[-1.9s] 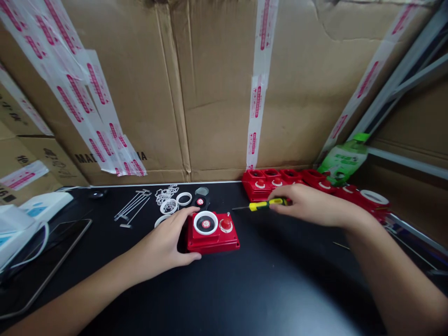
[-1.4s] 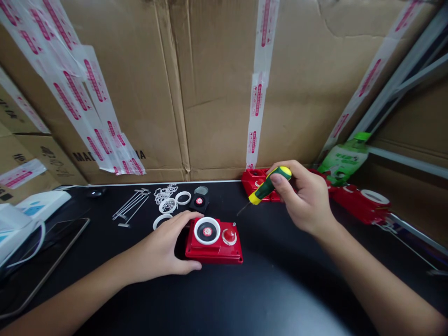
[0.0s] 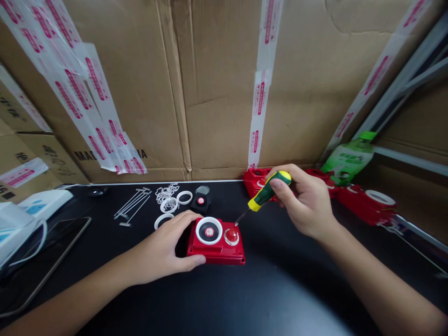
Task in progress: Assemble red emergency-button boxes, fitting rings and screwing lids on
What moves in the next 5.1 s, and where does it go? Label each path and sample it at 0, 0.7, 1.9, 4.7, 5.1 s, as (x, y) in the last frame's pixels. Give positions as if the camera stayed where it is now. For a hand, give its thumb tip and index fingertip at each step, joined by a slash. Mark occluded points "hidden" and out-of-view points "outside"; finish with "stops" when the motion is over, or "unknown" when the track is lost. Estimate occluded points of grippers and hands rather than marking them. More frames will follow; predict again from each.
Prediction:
green and yellow screwdriver: (263, 195) (264, 192) (262, 194) (241, 196) (232, 195)
right hand: (269, 180)/(268, 181) (273, 174)/(270, 178) (268, 178)/(267, 181) (229, 188)/(249, 192) (234, 193)/(229, 185)

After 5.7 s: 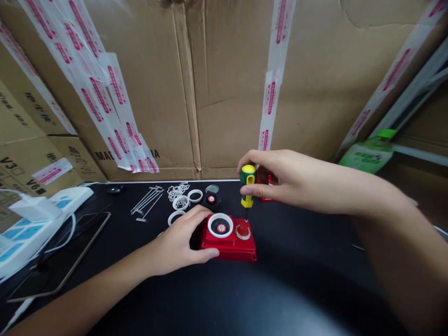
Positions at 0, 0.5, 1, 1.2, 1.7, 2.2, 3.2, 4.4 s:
green and yellow screwdriver: (247, 189) (256, 193) (257, 191) stops
right hand: (244, 192)/(252, 184) (253, 194)/(255, 184) unknown

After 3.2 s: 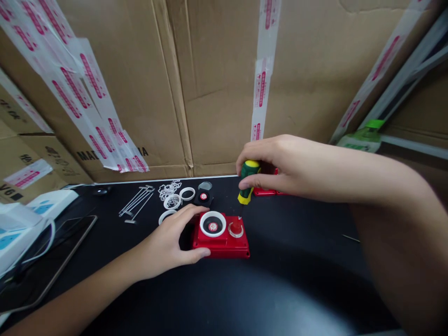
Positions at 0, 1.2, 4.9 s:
right hand: (238, 184)/(245, 179) (250, 186)/(239, 178) unknown

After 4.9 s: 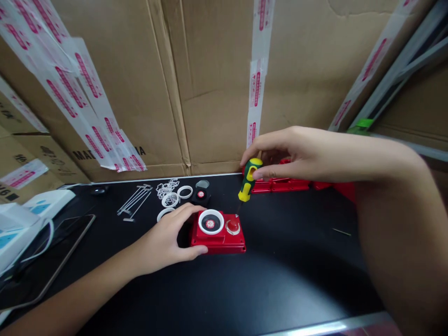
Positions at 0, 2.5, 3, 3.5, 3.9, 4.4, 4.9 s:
left hand: (207, 247)/(208, 213) (205, 247)/(204, 206) (205, 251)/(205, 206) (201, 245)/(204, 212) (202, 245)/(209, 224) stops

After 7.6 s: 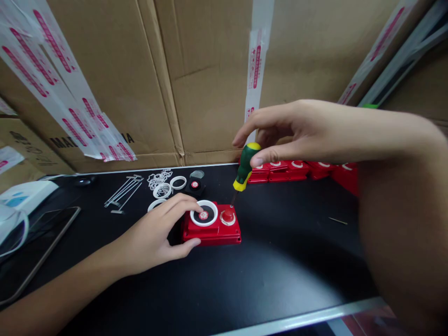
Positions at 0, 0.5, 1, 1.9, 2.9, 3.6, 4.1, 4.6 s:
right hand: (250, 160)/(236, 151) (249, 161)/(239, 159) (232, 162)/(249, 158) (245, 162)/(235, 158) (255, 174)/(233, 162) (235, 169)/(228, 165) (223, 167)/(232, 166) unknown

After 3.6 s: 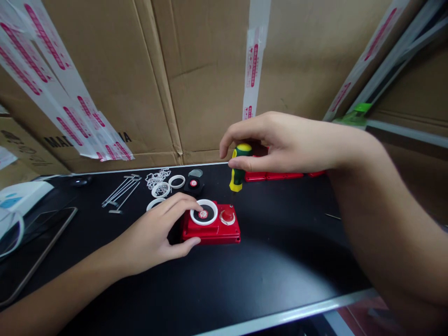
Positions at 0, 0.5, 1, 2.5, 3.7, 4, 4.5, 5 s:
green and yellow screwdriver: (238, 173) (239, 174) hidden (238, 171) (260, 171) (258, 174) (267, 155) (281, 175)
small silver screw: hidden hidden hidden hidden hidden hidden (172, 185) (186, 206)
left hand: (196, 235)/(202, 212) (196, 236)/(202, 213) (196, 236)/(201, 213) (200, 238)/(200, 204) (163, 189)/(167, 193) (168, 192)/(167, 194) (171, 187)/(171, 187) (180, 209)/(175, 213)
right hand: (233, 167)/(226, 164) (222, 165)/(231, 164) unknown

